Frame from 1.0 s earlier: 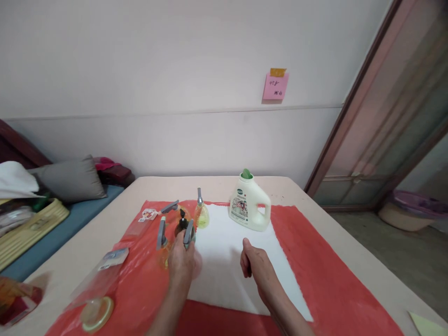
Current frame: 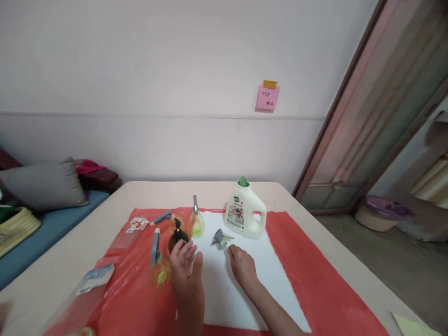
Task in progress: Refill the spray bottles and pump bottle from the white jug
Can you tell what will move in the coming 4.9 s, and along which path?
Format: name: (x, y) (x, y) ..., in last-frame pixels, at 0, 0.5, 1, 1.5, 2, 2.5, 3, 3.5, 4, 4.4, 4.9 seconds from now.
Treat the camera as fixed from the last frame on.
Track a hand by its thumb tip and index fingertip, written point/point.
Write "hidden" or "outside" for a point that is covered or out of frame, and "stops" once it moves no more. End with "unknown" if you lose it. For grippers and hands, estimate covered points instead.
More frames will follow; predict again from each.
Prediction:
translucent pink spray bottle body: (188, 263) (175, 261) (180, 261) (183, 271) (203, 274) (222, 277) (223, 279) (225, 280) (227, 281) stops
white jug with green spout: (244, 211) (244, 211) (249, 211) (288, 253) (288, 256) (293, 264) (300, 274) (310, 279) (315, 279) (316, 281) (318, 282)
left hand: (196, 247)/(181, 240) (183, 245)/(171, 241) (188, 246)/(173, 238) (191, 255)/(172, 247) unknown
right hand: (232, 249)/(228, 257) (252, 225)/(254, 220) (251, 207)/(252, 206) (303, 243)/(295, 231) (288, 247)/(286, 227) unknown

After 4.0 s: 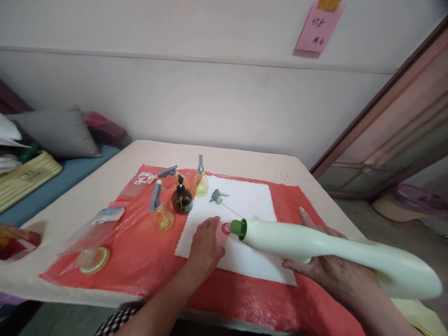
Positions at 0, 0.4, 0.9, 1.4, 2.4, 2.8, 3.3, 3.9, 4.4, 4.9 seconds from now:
white jug with green spout: (322, 247) (322, 249) (325, 251) (327, 252) (336, 256) stops
right hand: (285, 258)/(296, 214) (285, 258)/(296, 214) (284, 261)/(296, 214) (287, 256)/(291, 218) (289, 258)/(295, 218) (290, 259)/(289, 223) (290, 256)/(293, 220) (287, 258)/(300, 219) (288, 257)/(297, 219) (288, 258)/(300, 216)

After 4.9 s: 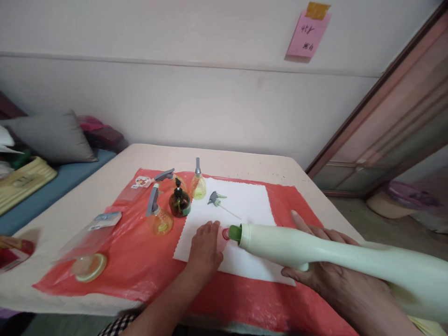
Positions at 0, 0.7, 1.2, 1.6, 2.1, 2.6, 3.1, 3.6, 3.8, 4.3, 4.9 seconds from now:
right hand: (285, 258)/(294, 216) (285, 256)/(288, 219) (286, 257)/(285, 221) (286, 256)/(287, 219) (289, 254)/(291, 219) (291, 255)/(292, 220) (291, 254)/(291, 219) (290, 254)/(293, 217) (291, 255)/(294, 218) stops

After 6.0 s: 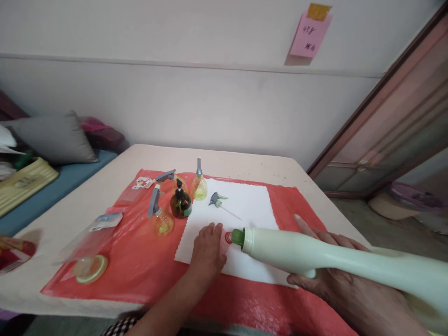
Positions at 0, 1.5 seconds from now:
right hand: (295, 258)/(296, 221) (295, 258)/(298, 236)

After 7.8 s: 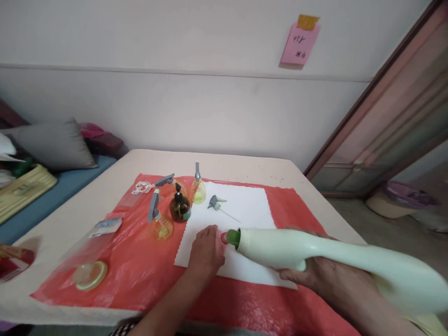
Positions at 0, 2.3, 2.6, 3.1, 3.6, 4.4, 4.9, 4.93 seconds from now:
translucent pink spray bottle body: (221, 244) (217, 238) (232, 246) (230, 238) stops
grey trigger spray head with dip tube: (215, 203) (228, 193) (284, 183) (246, 204) (236, 216) (236, 215) (240, 218) (240, 218)
white jug with green spout: (326, 254) (254, 186) stops
left hand: (218, 257)/(216, 227) (218, 250)/(216, 229) (232, 262)/(230, 239) (233, 253)/(230, 229) (231, 251)/(226, 231) (232, 248)/(226, 224) (236, 244)/(230, 227) (236, 244)/(230, 227)
right hand: (281, 262)/(293, 249) (229, 196)/(230, 197) (286, 193)/(288, 190) (244, 215)/(246, 206) (230, 230)/(235, 219) (235, 226)/(231, 217) (229, 226)/(236, 228) (229, 226)/(236, 228)

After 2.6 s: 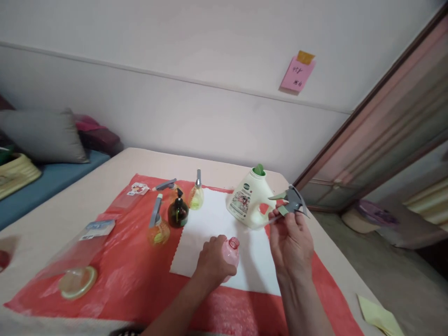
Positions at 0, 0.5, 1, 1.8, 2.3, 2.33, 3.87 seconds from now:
translucent pink spray bottle body: (230, 255) (230, 247) (230, 247) (230, 245) (231, 248) (231, 248) (230, 236)
grey trigger spray head with dip tube: (290, 201) (253, 217) (241, 227) (242, 226) (245, 228) (245, 228) (213, 198)
left hand: (230, 271)/(228, 247) (233, 261)/(229, 238) (230, 259)/(226, 240) (231, 256)/(226, 233) (235, 253)/(230, 236) (235, 253)/(230, 236) (222, 221)/(209, 207)
right hand: (288, 209)/(289, 206) (248, 225)/(249, 217) (234, 240)/(237, 229) (238, 236)/(234, 226) (232, 236)/(238, 237) (232, 236)/(238, 237) (239, 245)/(234, 225)

